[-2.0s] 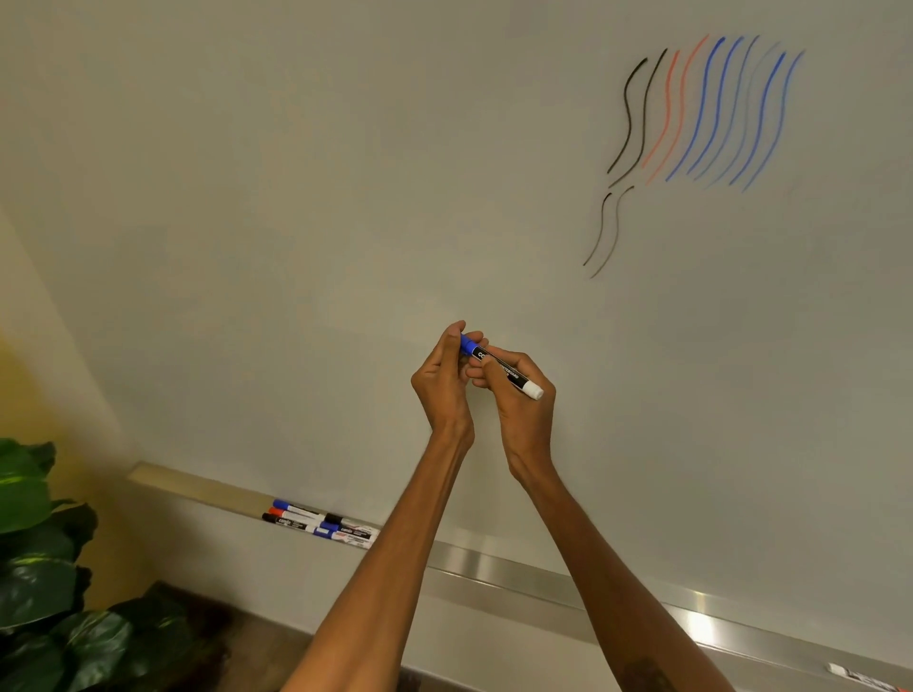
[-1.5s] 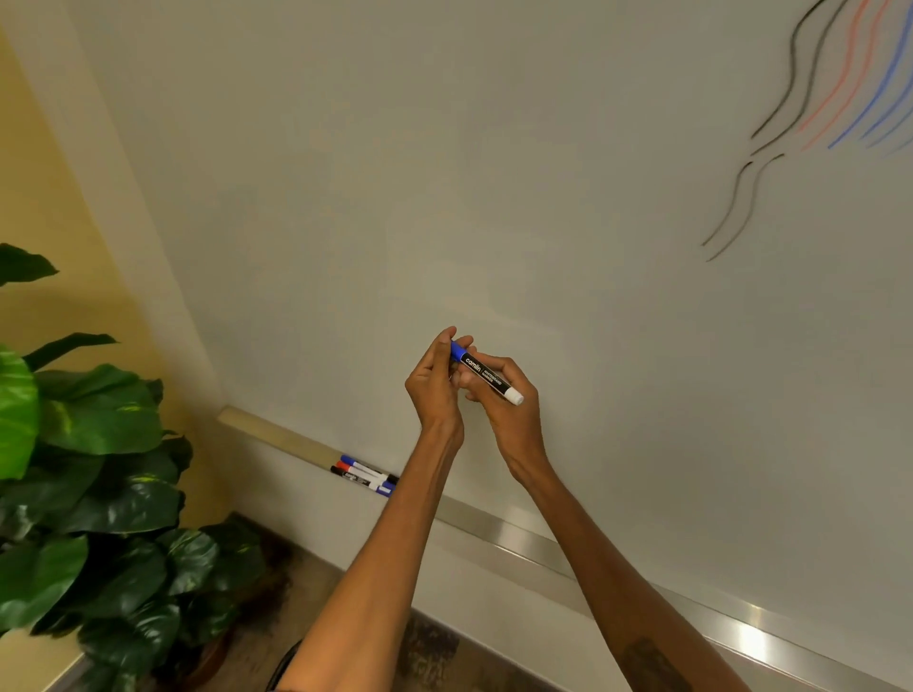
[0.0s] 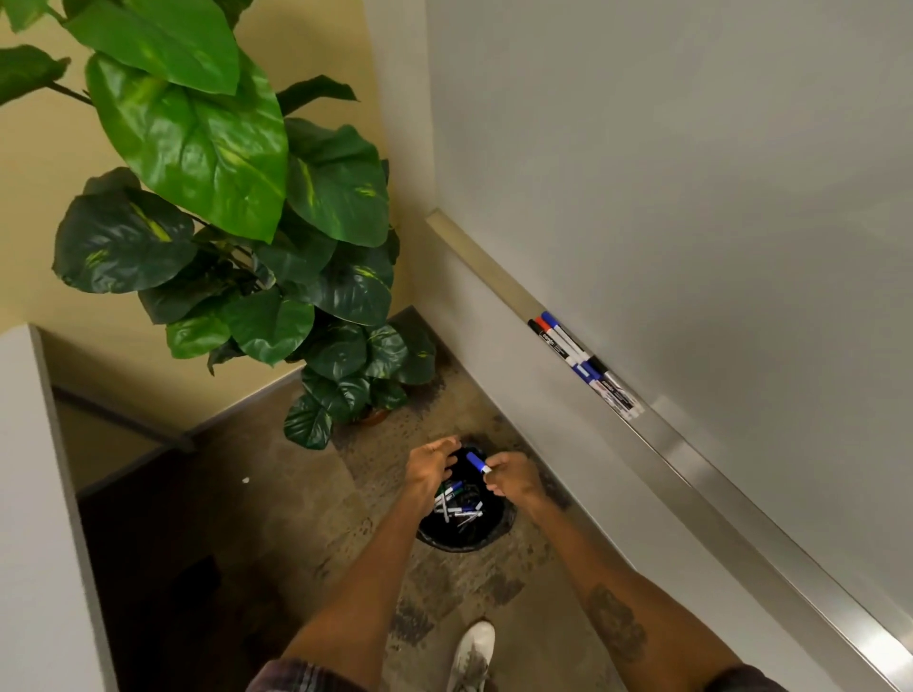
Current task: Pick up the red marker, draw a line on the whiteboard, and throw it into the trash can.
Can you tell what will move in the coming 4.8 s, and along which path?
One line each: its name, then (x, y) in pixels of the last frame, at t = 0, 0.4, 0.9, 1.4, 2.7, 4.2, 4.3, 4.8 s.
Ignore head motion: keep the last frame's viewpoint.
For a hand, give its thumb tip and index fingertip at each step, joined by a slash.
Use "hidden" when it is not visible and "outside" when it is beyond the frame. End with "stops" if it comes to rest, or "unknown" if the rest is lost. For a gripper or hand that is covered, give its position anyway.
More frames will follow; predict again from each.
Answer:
blue marker: (491, 475) (472, 505) hidden hidden hidden hidden hidden hidden
left hand: (454, 445)/(461, 443) (466, 450)/(472, 449) (632, 485)/(637, 483) outside/(903, 629) outside outside outside outside
right hand: (487, 482)/(485, 474) (502, 466)/(503, 453) (653, 514)/(642, 500) outside outside outside outside outside

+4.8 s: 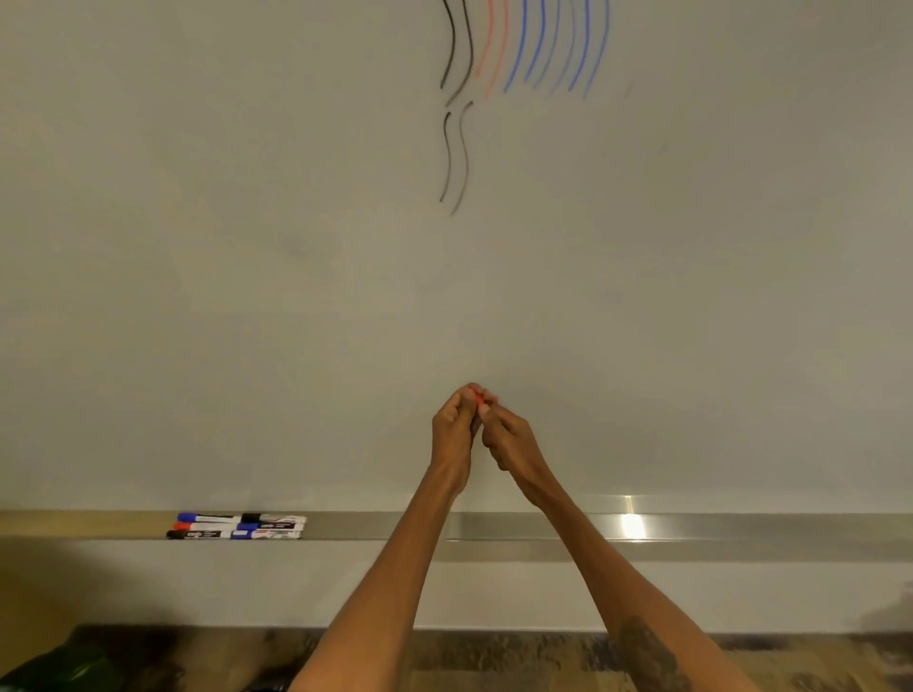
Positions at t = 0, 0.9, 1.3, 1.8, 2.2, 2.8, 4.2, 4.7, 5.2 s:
red marker: (492, 418) (526, 224) (524, 200) (494, 229) (518, 173) (483, 283) (276, 417) (194, 566) outside
red marker cap: (479, 398) (398, 122) (402, 137) (407, 140) (407, 140) (394, 206) (232, 405) (154, 563) outside
left hand: (472, 391)/(488, 394) (402, 126)/(388, 96) (401, 133)/(387, 101) (404, 138)/(387, 101) (405, 138)/(386, 99) (398, 209)/(389, 183) (210, 403)/(224, 387) (126, 569)/(146, 548) outside
right hand: (484, 406)/(470, 413) (500, 219)/(496, 187) (504, 179)/(507, 156) (482, 211)/(491, 189) (503, 155)/(517, 131) (465, 274)/(460, 259) (247, 420)/(238, 405) (174, 578)/(169, 570) outside

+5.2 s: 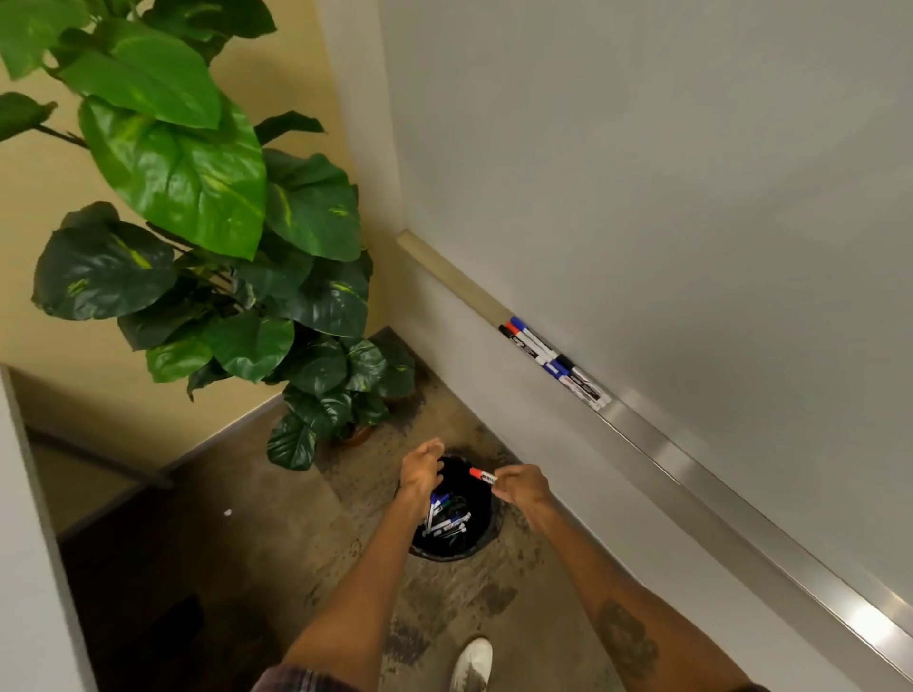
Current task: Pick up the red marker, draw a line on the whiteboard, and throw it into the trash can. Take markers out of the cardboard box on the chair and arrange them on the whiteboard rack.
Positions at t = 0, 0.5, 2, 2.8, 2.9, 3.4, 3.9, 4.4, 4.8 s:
left hand: (442, 449)/(443, 444) (431, 460)/(437, 458) outside unknown
right hand: (497, 491)/(493, 482) (488, 478)/(492, 472) outside unknown

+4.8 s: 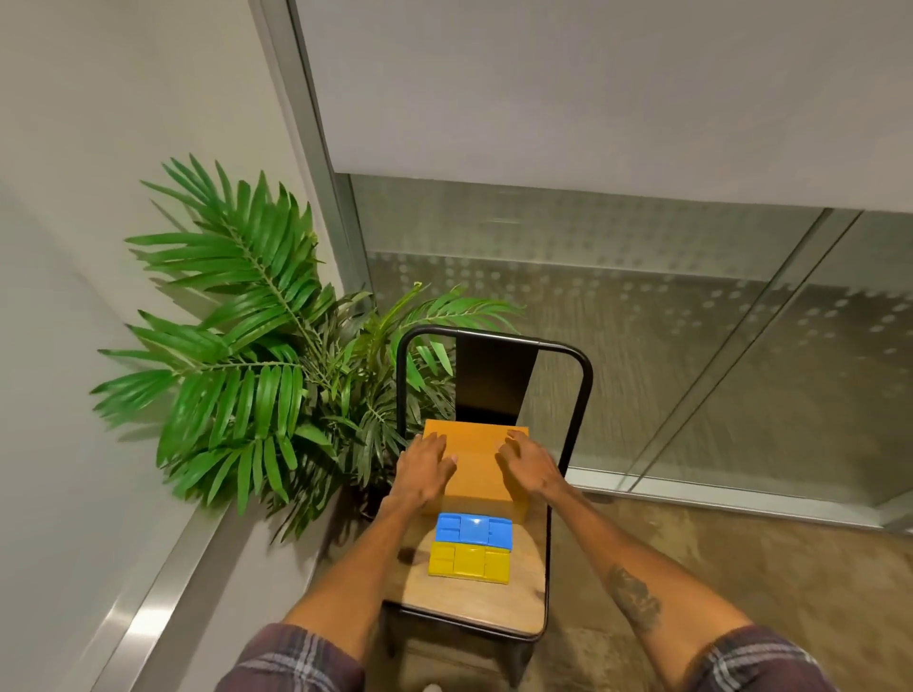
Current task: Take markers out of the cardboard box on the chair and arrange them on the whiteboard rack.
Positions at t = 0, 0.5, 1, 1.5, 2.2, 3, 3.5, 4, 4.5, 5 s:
left hand: (453, 456)/(442, 439) (459, 454)/(449, 477) (439, 517)/(459, 472) (459, 472)/(446, 464) (435, 474)/(416, 431) (413, 461)/(433, 407) (408, 465)/(426, 409) (425, 449)/(428, 417) (441, 460)/(428, 423) (425, 465)/(428, 436)
right hand: (500, 444)/(508, 432) (514, 435)/(518, 430) (528, 420)/(519, 423) (476, 458)/(484, 439) (524, 436)/(521, 428) (499, 466)/(502, 458) (479, 477)/(479, 455) (472, 480)/(468, 448) (472, 497)/(462, 459) (468, 499)/(466, 461)

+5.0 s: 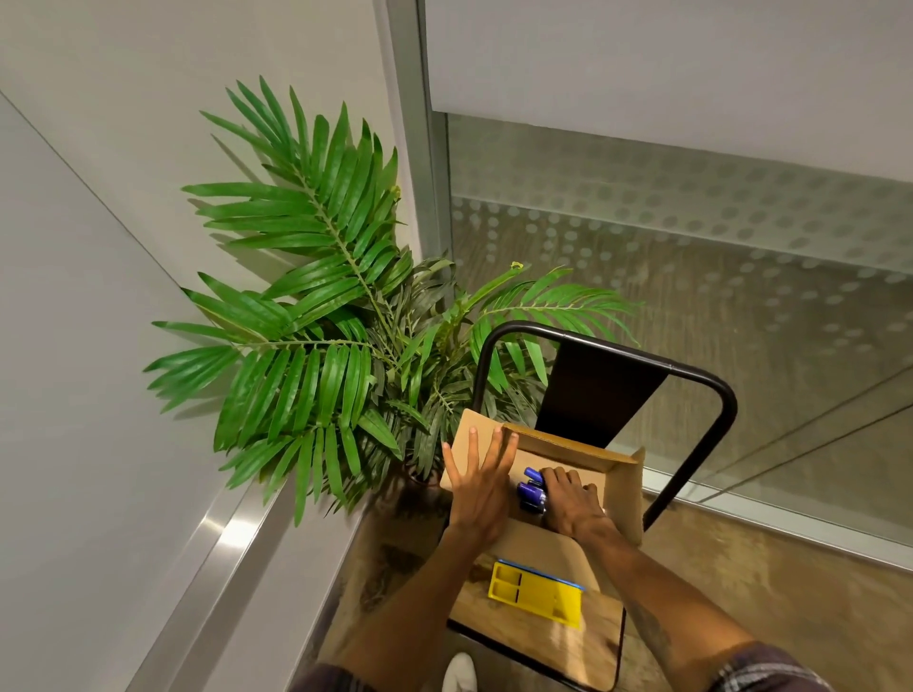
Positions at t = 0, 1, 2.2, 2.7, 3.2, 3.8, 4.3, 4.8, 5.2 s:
cardboard box: (548, 499) (548, 497) (558, 535) (558, 535) hidden hidden hidden hidden hidden
bunch of blue and black markers: (545, 498) (542, 492) outside outside outside hidden hidden hidden hidden
left hand: (500, 485)/(505, 448) (466, 489)/(491, 435) outside outside outside unknown
right hand: (541, 522)/(542, 475) (535, 505)/(533, 482) outside outside outside unknown

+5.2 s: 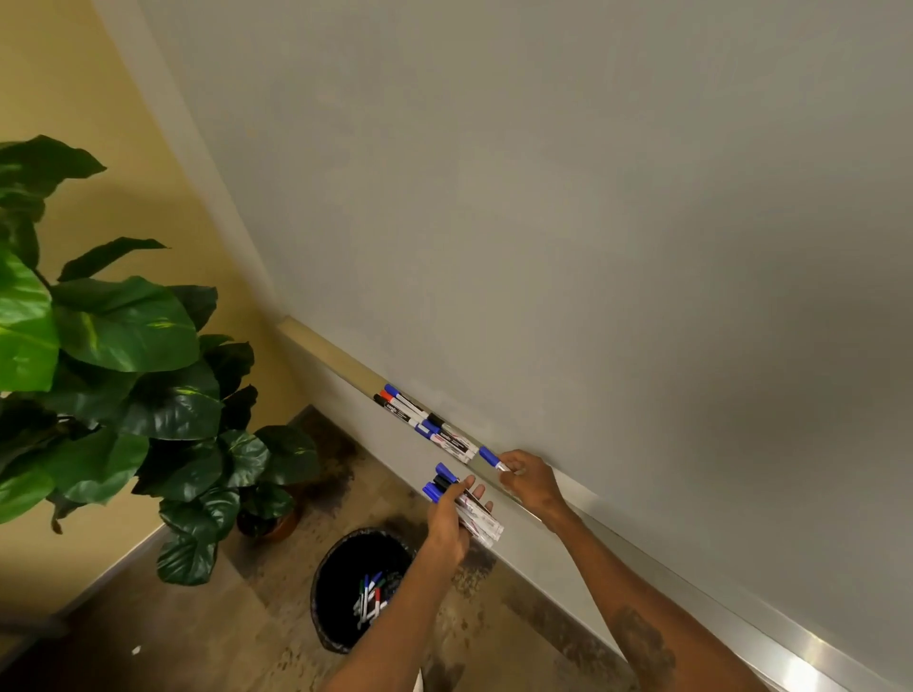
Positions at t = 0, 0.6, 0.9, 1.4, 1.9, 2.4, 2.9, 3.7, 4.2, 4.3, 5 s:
bunch of blue and black markers: (462, 507) (445, 489) (439, 491) (452, 487) (448, 488) (445, 493) (462, 486) (439, 493) (440, 492) (445, 489) (487, 512)
blue marker: (468, 498) (458, 485) (455, 485) (468, 478) (500, 470) (509, 479) stops
black marker: hidden hidden hidden hidden (457, 478) (452, 482) (470, 472) (508, 463) stops
black marker: hidden hidden hidden hidden hidden hidden hidden (444, 490) (446, 489) (451, 487) (535, 498)
left hand: (470, 486)/(477, 488) (453, 474)/(454, 478) (448, 474)/(449, 480) (461, 468)/(459, 477) (457, 464)/(462, 472) (451, 469)/(458, 473) (467, 458)/(474, 467) (438, 464)/(450, 466) (438, 459)/(452, 461) (445, 457)/(458, 460) (486, 476)/(498, 486)
right hand: (500, 473)/(496, 466) (493, 477)/(489, 471) (489, 480)/(487, 473) (464, 466)/(462, 468) (497, 472)/(499, 462) (496, 491)/(504, 473) (472, 472)/(469, 471) (499, 501)/(508, 476) (486, 497)/(500, 470) (484, 487)/(496, 464) (538, 500)/(534, 490)

